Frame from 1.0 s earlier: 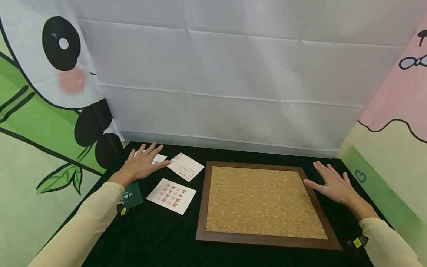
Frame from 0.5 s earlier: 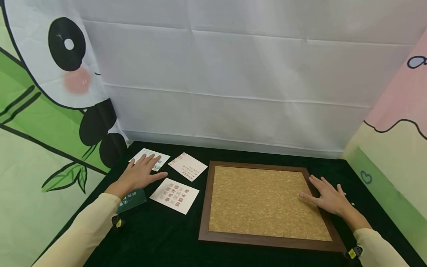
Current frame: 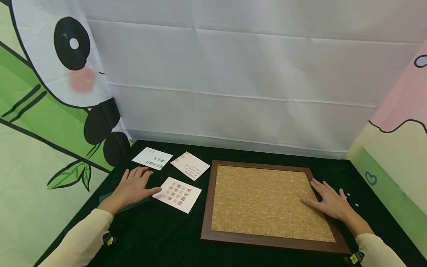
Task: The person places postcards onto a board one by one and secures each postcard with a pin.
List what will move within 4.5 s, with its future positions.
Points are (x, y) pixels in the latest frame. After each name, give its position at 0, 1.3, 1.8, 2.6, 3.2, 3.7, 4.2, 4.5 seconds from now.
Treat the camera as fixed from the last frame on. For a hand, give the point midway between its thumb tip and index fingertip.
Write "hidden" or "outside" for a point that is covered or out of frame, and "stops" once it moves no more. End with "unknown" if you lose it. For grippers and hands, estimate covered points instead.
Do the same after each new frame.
white postcard with red and gray characters: (177, 194) (177, 194) (177, 194) (177, 194) (177, 193) (177, 192) (177, 186) (181, 176)
left hand: (151, 179) (151, 200) (151, 200) (150, 199) (148, 198) (148, 194) (149, 189) (154, 181)

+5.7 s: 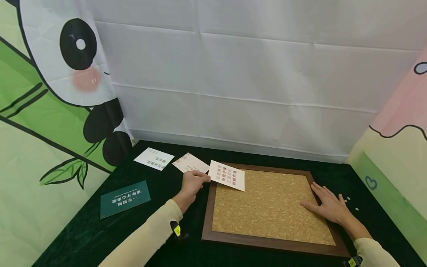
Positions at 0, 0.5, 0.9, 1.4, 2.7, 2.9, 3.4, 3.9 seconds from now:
white postcard with red and gray characters: (227, 175) (236, 178) stops
left hand: (203, 177) (212, 181) (215, 182) stops

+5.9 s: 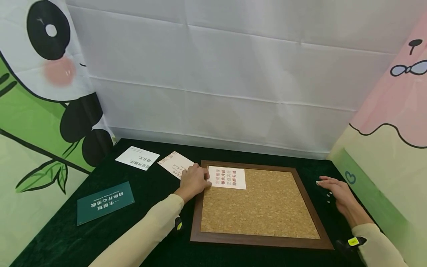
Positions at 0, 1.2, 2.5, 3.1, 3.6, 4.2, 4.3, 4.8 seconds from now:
teal postcard with white text: (105, 202) (105, 202) (105, 202) (105, 202) (105, 202) (105, 202) (105, 202) (114, 204)
small white pushpin: (318, 182) (257, 168) (241, 170) (241, 171) hidden hidden hidden hidden
left hand: (203, 182) (203, 183) (204, 183) (204, 182) (197, 177) (138, 178) (131, 181) (123, 188)
right hand: (306, 179) (252, 168) (239, 171) stops

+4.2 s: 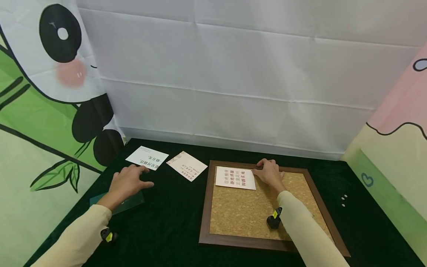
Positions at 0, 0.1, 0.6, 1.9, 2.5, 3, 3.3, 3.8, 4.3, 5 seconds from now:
left hand: (146, 177) (140, 181) (132, 187) (126, 185) (123, 186) (117, 185) (117, 186) (117, 189) (117, 190) (115, 186)

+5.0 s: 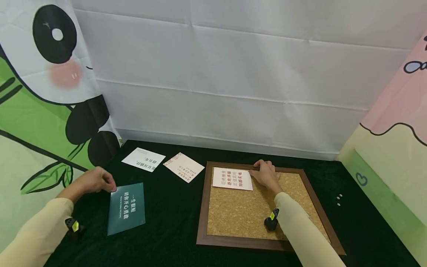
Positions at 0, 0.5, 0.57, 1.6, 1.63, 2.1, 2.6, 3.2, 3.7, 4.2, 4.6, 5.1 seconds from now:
teal postcard with white text: (127, 208) (141, 197) (143, 196) (157, 182) (157, 182) (177, 187) (201, 194) (216, 200) (225, 205) (232, 207) stops
left hand: (110, 189) (115, 187) (116, 188) (130, 188) (131, 188) (150, 192) (173, 198) (191, 206) (199, 210) (206, 214) (205, 215) (208, 201)

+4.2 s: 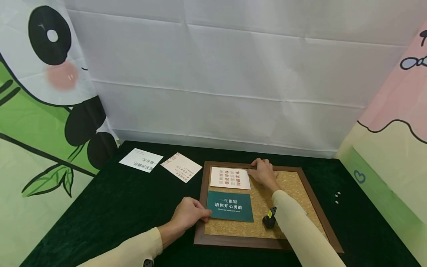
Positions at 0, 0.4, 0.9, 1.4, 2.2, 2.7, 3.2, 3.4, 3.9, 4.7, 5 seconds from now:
small white pushpin: (337, 202) (337, 202) (337, 202) (337, 202) (337, 202) (337, 202) (335, 200) (335, 200) (335, 201) (325, 196) (317, 192)
left hand: (203, 213) (203, 215) (206, 201) stops
right hand: (244, 168) (244, 168) (244, 168) (245, 167) (322, 186) (331, 199) (329, 200) (330, 200) (329, 197) (319, 196) (311, 193)

